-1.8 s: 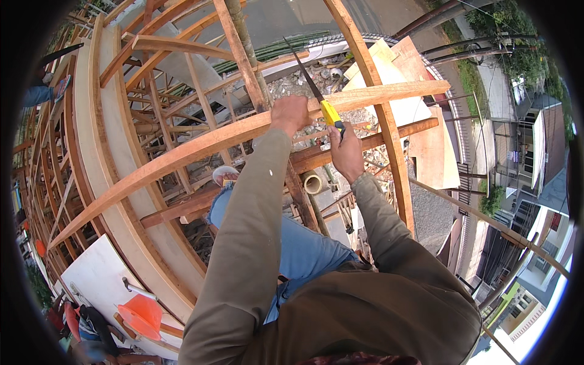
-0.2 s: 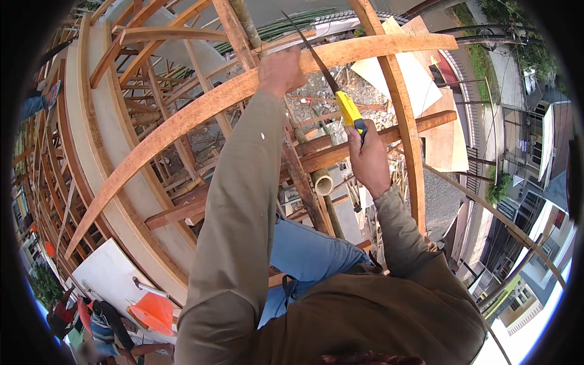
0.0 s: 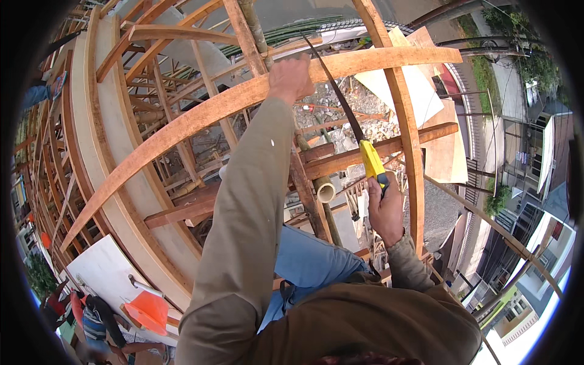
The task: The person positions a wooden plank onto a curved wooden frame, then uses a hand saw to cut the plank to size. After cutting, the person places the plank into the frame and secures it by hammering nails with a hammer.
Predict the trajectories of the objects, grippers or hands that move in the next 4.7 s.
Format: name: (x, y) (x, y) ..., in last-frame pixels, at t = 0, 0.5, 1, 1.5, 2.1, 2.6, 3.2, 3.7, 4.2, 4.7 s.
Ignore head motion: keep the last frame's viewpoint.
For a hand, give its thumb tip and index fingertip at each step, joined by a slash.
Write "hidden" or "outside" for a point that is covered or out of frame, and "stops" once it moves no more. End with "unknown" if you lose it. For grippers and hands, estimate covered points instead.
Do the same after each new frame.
hand saw with yellow and black handle: (363, 141) (357, 132) (336, 66) (330, 72) (335, 74) (336, 76) (348, 108) (357, 131) (336, 67) (328, 49)
left hand: (301, 81)/(299, 69) (306, 84)/(304, 69) (308, 84)/(305, 68) (307, 86)/(307, 72) (309, 95)/(308, 79) (318, 100)/(306, 79) (312, 98)/(303, 84) (317, 92)/(302, 76) (315, 89)/(302, 77) (315, 85)/(303, 75)
right hand: (368, 175)/(372, 172) (363, 155)/(368, 155) (344, 111)/(352, 111) (340, 105)/(347, 105) (342, 103)/(349, 103) (343, 107)/(347, 106) (354, 146)/(359, 146) (357, 158)/(361, 154) (340, 97)/(347, 94) (337, 85)/(346, 86)

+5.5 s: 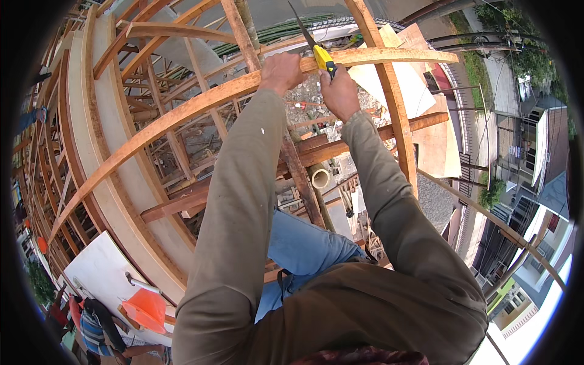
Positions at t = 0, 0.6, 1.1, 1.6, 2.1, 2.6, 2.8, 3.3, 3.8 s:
hand saw with yellow and black handle: (315, 47) (339, 123) (316, 70) (310, 62) (306, 61) (328, 103) (327, 103) (348, 123) (327, 134)
long wooden plank: (205, 100) (203, 104) (205, 104) (204, 104) (199, 108) (207, 130) (204, 131) (204, 121) (153, 161)
left hand: (306, 80)/(294, 72) (297, 73)/(285, 67) (303, 77)/(293, 70) (302, 77)/(291, 70) (298, 75)/(290, 69) (308, 103)/(303, 84) (306, 113)/(298, 93) (305, 97)/(294, 77) (310, 93)/(307, 88)
right hand: (327, 83)/(334, 83) (348, 149)/(349, 143) (334, 100)/(337, 100) (331, 99)/(336, 99) (322, 92)/(328, 89) (337, 132)/(340, 130) (336, 137)/(341, 135) (354, 150)/(357, 149) (395, 133)/(385, 129)

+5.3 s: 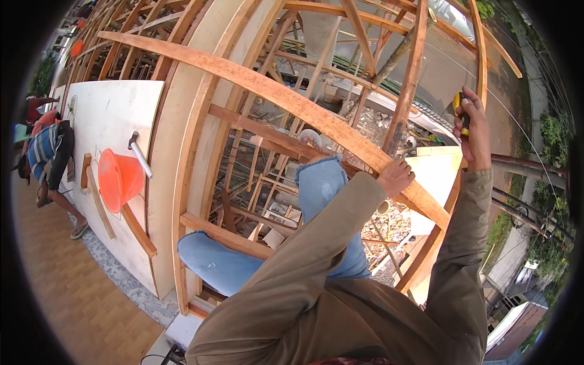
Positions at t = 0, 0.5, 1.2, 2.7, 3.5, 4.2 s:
hand saw with yellow and black handle: (460, 106) (185, 106) (151, 119) stops
long wooden plank: (287, 99) (204, 70) (204, 70) (322, 117) (311, 122) (322, 120)
left hand: (401, 177)/(403, 174) (412, 193)/(415, 188) (377, 217)/(382, 205) (393, 186)/(366, 162) (382, 191)/(353, 167) (377, 172)/(379, 150)
right hand: (464, 105)/(460, 93) (229, 131)/(203, 119) (262, 124)/(257, 107) (471, 245)/(464, 251) (456, 245)/(450, 250) (484, 229)/(478, 226)

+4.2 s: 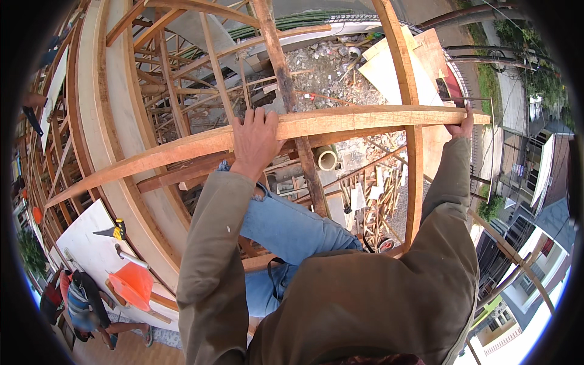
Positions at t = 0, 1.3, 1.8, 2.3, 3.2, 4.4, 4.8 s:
long wooden plank: (192, 146) (199, 149) (152, 155) (119, 127) (113, 156) stops
short wooden plank: hidden hidden (476, 123) (491, 130) (167, 184) (198, 135) (199, 131)
left hand: (286, 138)/(268, 119) (305, 140)/(275, 132) (302, 127)/(282, 111) (260, 60)/(241, 48) (133, 197)/(144, 160) (170, 145)/(186, 135) (168, 144)/(185, 133)
right hand: (465, 104)/(456, 103) (486, 107)/(482, 111) (525, 98)/(551, 108) (499, 108)/(525, 116) (125, 197)/(103, 177) (277, 250)/(254, 213) (276, 251)/(254, 211)

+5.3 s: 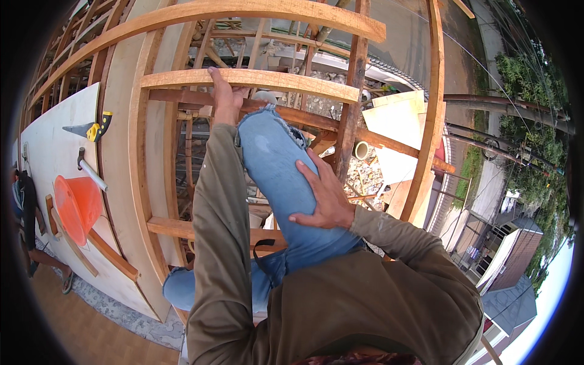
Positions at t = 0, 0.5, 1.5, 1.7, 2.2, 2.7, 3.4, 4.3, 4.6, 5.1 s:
short wooden plank: (251, 78) (247, 91) (246, 80) (247, 81) (248, 78) (247, 91) (247, 90) (247, 94) stops
left hand: (209, 67)/(224, 71) (208, 75)/(220, 79) (222, 78)/(230, 86) (222, 79)/(230, 88) (220, 77)/(234, 87) (215, 80)/(229, 91) (219, 79)/(228, 94) (266, 105)/(259, 86) (265, 106)/(259, 88) (266, 109)/(260, 91)
right hand: (293, 216)/(298, 161) (292, 215)/(297, 161) (343, 112)/(342, 95) (342, 111)/(342, 93) (345, 108)/(345, 90) (345, 115)/(345, 92) (349, 113)/(350, 95) (362, 98)/(373, 81) (348, 100)/(347, 104) (346, 105)/(346, 103)

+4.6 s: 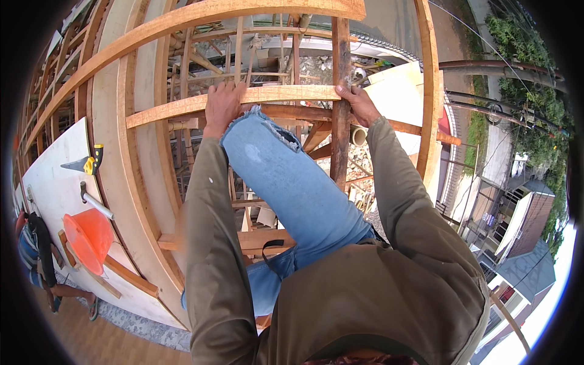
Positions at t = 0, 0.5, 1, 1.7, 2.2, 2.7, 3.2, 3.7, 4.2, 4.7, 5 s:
short wooden plank: (233, 97) (231, 100) (231, 91) (228, 93) (229, 95) (225, 87) (184, 109) stops
bunch of metal nails: hidden hidden hidden hidden hidden hidden hidden (101, 221) (106, 235) (83, 239) (99, 261)
left hand: (251, 106)/(241, 89) (253, 109)/(243, 92) (257, 102)/(251, 88) (255, 101)/(250, 86) (255, 103)/(250, 87) (249, 99)/(237, 81) (107, 224)/(99, 226) (93, 219)/(90, 217) (97, 217)/(99, 216) (83, 245)/(84, 245) (93, 265)/(93, 260)
right hand: (337, 86)/(337, 88) (335, 90)/(336, 88) (338, 89)/(334, 87) (334, 90)/(355, 65) (338, 101)/(331, 84) (341, 99)/(334, 79) (341, 96)/(335, 71) (348, 92)/(343, 72) (340, 91)/(345, 70) (165, 76)/(155, 60) (96, 141)/(86, 133)

